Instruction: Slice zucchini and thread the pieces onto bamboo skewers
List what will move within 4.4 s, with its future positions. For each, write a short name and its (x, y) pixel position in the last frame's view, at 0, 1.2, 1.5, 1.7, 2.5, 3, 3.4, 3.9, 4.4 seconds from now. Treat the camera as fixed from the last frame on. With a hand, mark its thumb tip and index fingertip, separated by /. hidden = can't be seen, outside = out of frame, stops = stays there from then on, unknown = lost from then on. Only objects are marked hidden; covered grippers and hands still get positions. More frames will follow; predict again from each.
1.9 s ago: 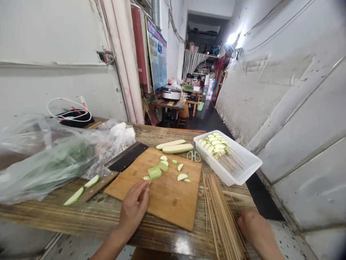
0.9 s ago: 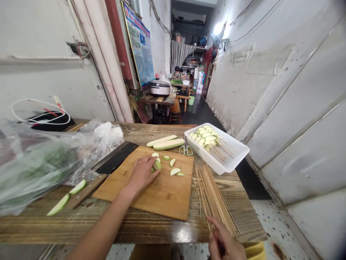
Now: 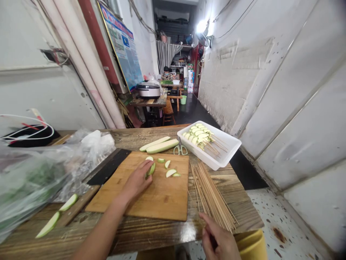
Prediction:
bamboo skewer: (197, 198) (161, 203) (158, 205) (158, 207) (160, 206) (163, 200) (167, 199) stops
large half-moon zucchini slice: (152, 170) (145, 178) (143, 179) (144, 180) (146, 182) (157, 170) (160, 170) stops
left hand: (150, 174)/(154, 162) (142, 177)/(148, 170) (140, 177)/(145, 172) (141, 177)/(146, 173) (145, 178)/(149, 175) (156, 165)/(160, 161) (159, 165)/(166, 163) stops
right hand: (206, 231)/(198, 214) (169, 228)/(162, 211) (168, 232)/(160, 217) (169, 232)/(160, 217) (172, 233)/(164, 217) (165, 213)/(160, 205) (170, 211)/(164, 203) (171, 214)/(164, 204) (171, 214)/(165, 203)

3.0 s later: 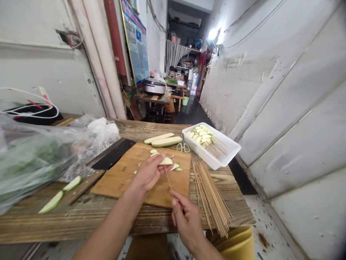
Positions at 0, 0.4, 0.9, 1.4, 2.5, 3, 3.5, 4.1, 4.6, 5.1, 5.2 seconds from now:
bamboo skewer: (170, 188) (174, 188) (176, 188) (176, 187) (177, 189) (176, 188) (174, 184) (170, 180) (172, 182) (175, 182) (175, 182)
large half-moon zucchini slice: (166, 161) (169, 161) (170, 160) (171, 160) (178, 165) (173, 164) (173, 167) (171, 157) (173, 161) (176, 163) (176, 164)
left hand: (166, 156)/(169, 153) (168, 156)/(175, 155) (169, 156)/(175, 155) (170, 156)/(176, 156) (177, 160)/(181, 157) (169, 160)/(174, 157) (168, 160)/(171, 157) (168, 153)/(172, 152) (169, 157)/(172, 156) (173, 160)/(176, 158) (173, 160)/(177, 158)
right hand: (173, 199)/(167, 193) (178, 198)/(170, 192) (179, 200)/(171, 192) stops

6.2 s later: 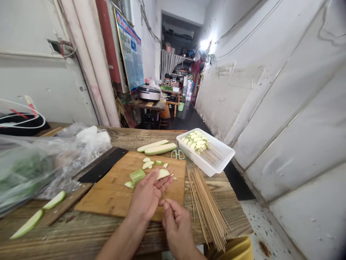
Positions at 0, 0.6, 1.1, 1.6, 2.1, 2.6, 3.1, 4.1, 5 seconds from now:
bamboo skewer: (164, 196) (171, 204) (178, 202) (182, 200) (179, 204) (167, 206) (168, 205) stops
large half-moon zucchini slice: (163, 174) (172, 192) (177, 193) (181, 191) (177, 195) (165, 198) (166, 197) stops
half-moon zucchini slice: hidden (169, 175) (169, 175) (169, 175) (166, 175) (157, 173) (157, 173) (157, 174) (160, 175)
left hand: (160, 170)/(163, 168) (169, 190)/(171, 190) (167, 173)/(166, 173) (169, 170)/(168, 169) (168, 173)/(166, 170) (155, 173)/(156, 171) (155, 173)/(156, 169) (156, 172)/(157, 170) (159, 172)/(160, 170)
right hand: (165, 203)/(156, 210) (170, 206)/(167, 219) (178, 205)/(172, 213) (183, 202)/(177, 210) (180, 207)/(173, 214) (170, 211)/(163, 217) (171, 210)/(163, 215) stops

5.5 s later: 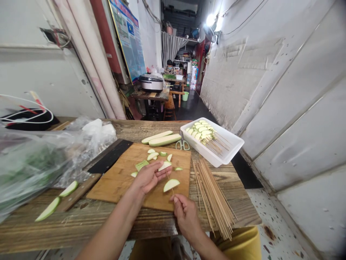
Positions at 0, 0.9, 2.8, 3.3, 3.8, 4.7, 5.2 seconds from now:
half-moon zucchini slice: (165, 165) (167, 167) (172, 172) (172, 172) (172, 173) (168, 178) (167, 179)
half-moon zucchini slice: hidden hidden hidden (148, 165) (152, 164) (161, 162) (159, 164)
left hand: (163, 164)/(164, 162) (164, 165)/(166, 163) (151, 169)/(145, 158) (151, 167)/(150, 157) unknown
right hand: (175, 197)/(169, 204) (175, 199)/(170, 207) (178, 192)/(173, 198) (177, 192)/(172, 198) (177, 192)/(172, 199) (174, 201)/(170, 205) (173, 200)/(168, 205)

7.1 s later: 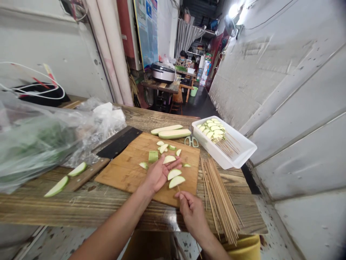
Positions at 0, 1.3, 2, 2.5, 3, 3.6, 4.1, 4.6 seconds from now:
bamboo skewer: (179, 190) (177, 188) (177, 188) (177, 188) (178, 187) (192, 185) (190, 180) (178, 177)
large half-moon zucchini slice: (177, 181) (175, 181) (175, 181) (176, 180) (176, 179) (189, 178) (188, 172) (177, 170)
half-moon zucchini slice: (174, 174) (173, 173) (174, 173) (173, 172) (174, 171) (184, 169) (184, 164) (175, 162)
half-moon zucchini slice: (169, 160) (169, 161) (171, 162) (171, 163) (173, 164) (181, 161) (182, 156) (173, 155)
left hand: (167, 155)/(174, 156) (169, 158)/(173, 158) (170, 159)/(175, 159) (171, 160)/(176, 159) (171, 161)/(177, 161) (164, 155)/(172, 154) (168, 157)/(176, 158) (178, 164)/(178, 164)
right hand: (180, 194)/(173, 199) (179, 193)/(172, 198) (179, 193)/(173, 200) (179, 192)/(173, 199) (179, 192)/(173, 198) (195, 191)/(192, 196) (194, 186)/(190, 191) (179, 184)/(172, 189)

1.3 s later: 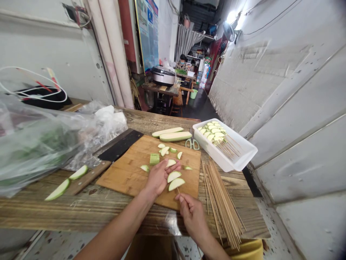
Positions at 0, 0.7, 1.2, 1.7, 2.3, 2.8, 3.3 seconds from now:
bamboo skewer: (178, 191) (179, 190) (179, 190) (179, 190) (194, 188) (192, 183) (180, 180)
large half-moon zucchini slice: (176, 184) (177, 183) (177, 182) (177, 182) (191, 181) (190, 175) (178, 172)
half-moon zucchini slice: (174, 176) (175, 176) (175, 175) (175, 174) (186, 172) (186, 167) (176, 164)
half-moon zucchini slice: (171, 163) (173, 165) (173, 165) (175, 167) (182, 163) (183, 158) (175, 157)
left hand: (170, 160)/(174, 161) (172, 162)/(176, 161) (172, 162)/(177, 162) (173, 164)/(178, 163) (165, 157)/(174, 156) (170, 160)/(177, 160) (179, 167)/(180, 167)
right hand: (181, 196)/(174, 202) (181, 196)/(175, 203) (181, 195)/(175, 202) (181, 195)/(175, 202) (197, 194)/(193, 199) (196, 189)/(192, 194) (180, 187)/(173, 192)

